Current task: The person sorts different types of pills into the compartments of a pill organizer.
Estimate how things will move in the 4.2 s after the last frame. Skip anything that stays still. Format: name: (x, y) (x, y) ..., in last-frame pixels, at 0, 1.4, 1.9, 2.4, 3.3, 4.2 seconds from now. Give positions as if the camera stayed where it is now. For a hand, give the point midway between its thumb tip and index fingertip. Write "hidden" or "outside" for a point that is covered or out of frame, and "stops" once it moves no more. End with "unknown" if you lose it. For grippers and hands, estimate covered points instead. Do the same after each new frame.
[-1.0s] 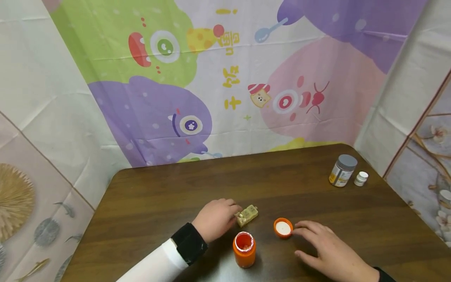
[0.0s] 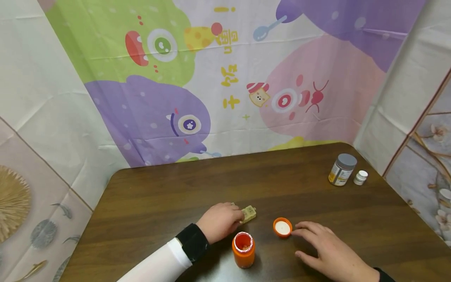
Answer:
orange bottle cap: (283, 227) (283, 227) (283, 227) (280, 228) (257, 231) (246, 245)
left hand: (238, 218) (241, 235) (240, 237) (246, 244) stops
right hand: (287, 239) (285, 239) (276, 231) (269, 225) (250, 231) (236, 245)

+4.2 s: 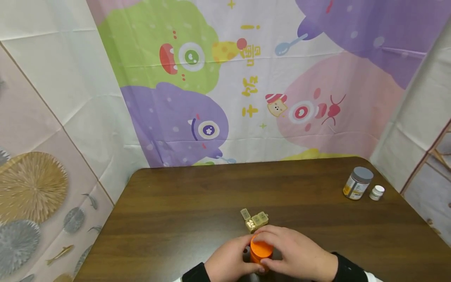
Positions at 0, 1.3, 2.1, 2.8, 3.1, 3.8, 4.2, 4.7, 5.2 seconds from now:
orange pill bottle: (259, 256) (260, 258) (262, 263) (261, 259) (261, 263) (259, 258) (260, 258) (322, 209) (331, 185)
orange bottle cap: (261, 246) (262, 249) (261, 252) (262, 246) (261, 253) (262, 249) (265, 249) (329, 196) (337, 172)
left hand: (263, 249) (263, 249) (263, 249) (263, 252) (264, 249) (261, 249) (263, 247) (236, 237) (226, 235)
right hand: (252, 246) (249, 244) (253, 245) (250, 242) (251, 248) (249, 245) (252, 245) (312, 192) (323, 170)

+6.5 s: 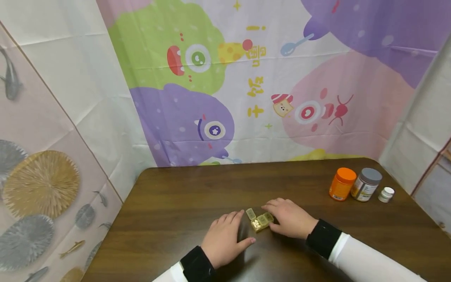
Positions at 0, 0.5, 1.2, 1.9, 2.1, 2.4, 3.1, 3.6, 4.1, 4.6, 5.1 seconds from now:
left hand: (246, 220) (251, 211) (256, 216) (255, 218) (255, 218) (254, 219) (254, 219) (254, 220) (255, 220) (255, 220) (239, 219)
right hand: (262, 212) (258, 219) (260, 221) (259, 221) (259, 221) (259, 220) (262, 221) (258, 210) (257, 207) (280, 192) (354, 167)

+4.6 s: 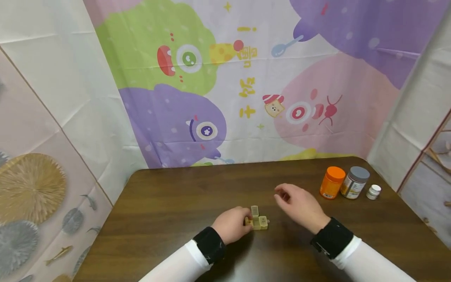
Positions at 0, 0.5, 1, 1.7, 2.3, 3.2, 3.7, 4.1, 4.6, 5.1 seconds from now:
gray labeled pill bottle: (354, 185) (354, 185) (350, 187) (324, 219) (252, 240) stops
gray bottle cap with orange lining: (359, 173) (359, 173) (356, 175) (331, 208) (255, 228) (253, 227) (253, 227) (254, 225) (254, 227) (257, 216)
left hand: (248, 219) (232, 219) unknown
right hand: (271, 191) (343, 166) (341, 172) (315, 203) (244, 223) (244, 221) (243, 221) (242, 219) (244, 220) (244, 213)

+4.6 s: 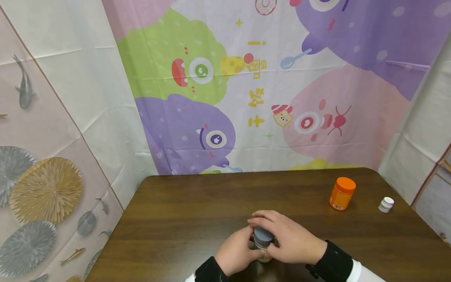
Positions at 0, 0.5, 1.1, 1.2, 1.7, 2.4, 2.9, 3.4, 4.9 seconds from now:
gray labeled pill bottle: (263, 248) (264, 246) (264, 243) (264, 244) (265, 244) (254, 238) (247, 223) (254, 225) (259, 221)
gray bottle cap with orange lining: (264, 234) (266, 223) (305, 237) (308, 239) (310, 243) hidden hidden hidden hidden
left hand: (262, 236) (264, 236) (263, 236) (263, 236) (262, 235) (253, 231) (246, 217) (253, 220) (255, 215)
right hand: (253, 228) (253, 220) (297, 234) (301, 237) (297, 236) (268, 226) (267, 219) (273, 220) (278, 222)

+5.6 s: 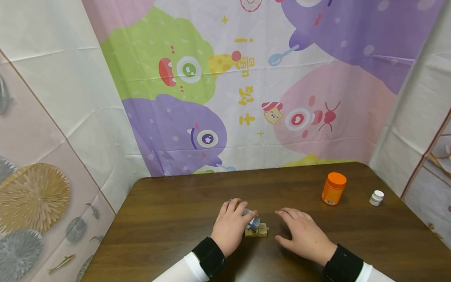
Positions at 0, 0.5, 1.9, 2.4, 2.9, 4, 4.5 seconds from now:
gray labeled pill bottle: (251, 220) (251, 220) (249, 227) (265, 255) (271, 261) (269, 266) (269, 267)
gray bottle cap with orange lining: hidden hidden (299, 238) (301, 239) (301, 240) (270, 251) (270, 252)
left hand: (247, 214) (246, 214) (246, 224) (263, 247) (268, 254) stops

